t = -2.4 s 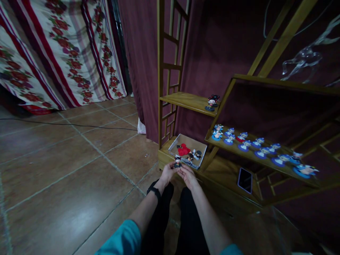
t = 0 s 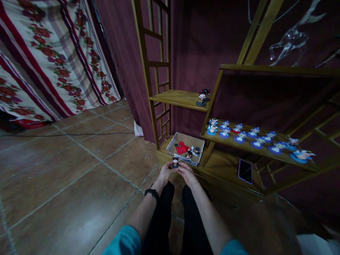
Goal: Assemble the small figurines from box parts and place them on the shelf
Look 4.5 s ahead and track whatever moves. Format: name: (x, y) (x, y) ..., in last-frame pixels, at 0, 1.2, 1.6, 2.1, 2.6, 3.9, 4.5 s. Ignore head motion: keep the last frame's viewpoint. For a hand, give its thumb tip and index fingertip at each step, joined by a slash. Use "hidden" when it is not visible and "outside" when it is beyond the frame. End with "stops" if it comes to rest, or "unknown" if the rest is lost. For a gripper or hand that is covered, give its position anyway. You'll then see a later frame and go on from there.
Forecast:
left hand: (179, 170)/(177, 163) (178, 172)/(177, 166) (178, 173)/(177, 167) (178, 173)/(177, 168) (176, 173)/(174, 167) (174, 172)/(172, 165) (170, 171)/(168, 163)
right hand: (179, 168)/(179, 163) (178, 170)/(178, 164) (178, 169)/(178, 164) (178, 169)/(177, 165) (177, 169)/(176, 165) (171, 171)/(171, 165) (166, 169)/(167, 164)

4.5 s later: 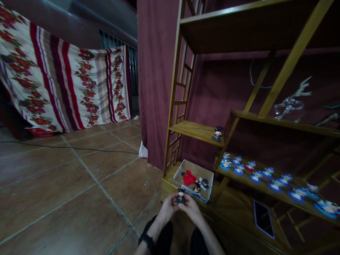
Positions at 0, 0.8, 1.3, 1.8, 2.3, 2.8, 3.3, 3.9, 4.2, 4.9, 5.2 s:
small black-haired figurine on a round base: (181, 196) (182, 162) (183, 119) (181, 117) (179, 129) (181, 161) (179, 168) (187, 174) (188, 174) (188, 171) (186, 174)
left hand: (184, 208)/(181, 196) (171, 200)/(171, 190) (175, 196)/(174, 190) (174, 194)/(175, 190) (173, 190)/(173, 188) (172, 173)/(175, 171) (175, 171)/(180, 171) (182, 178)/(185, 174) (182, 177)/(187, 174) (184, 174)/(190, 172) (184, 176)/(188, 176)
right hand: (179, 205)/(180, 197) (181, 170)/(182, 163) (180, 125)/(182, 122) (177, 122)/(180, 121) (176, 136)/(178, 131) (179, 168)/(180, 162) (178, 177)/(178, 170) (185, 185)/(183, 174) (187, 185)/(185, 175) (187, 181)/(187, 172) (185, 184)/(184, 176)

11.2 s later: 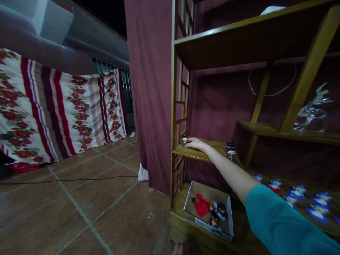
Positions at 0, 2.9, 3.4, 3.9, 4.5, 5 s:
right hand: (185, 147)/(183, 146) (185, 148)/(183, 146) (185, 148)/(183, 146) (186, 148)/(185, 147) (211, 222)/(206, 218) (225, 219)/(221, 210)

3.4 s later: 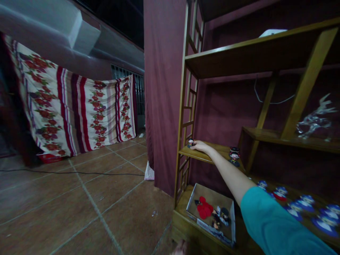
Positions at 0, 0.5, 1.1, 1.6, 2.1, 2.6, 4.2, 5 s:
round dark grey figurine base: (224, 211) (224, 211) (224, 211) (224, 211) (223, 205) (221, 200) (193, 195) (195, 197)
right hand: (191, 149)/(189, 148) (191, 149)/(190, 149) (212, 219)/(207, 215) (228, 222)/(223, 213) (224, 207)/(223, 207) (219, 203)/(218, 202) unknown

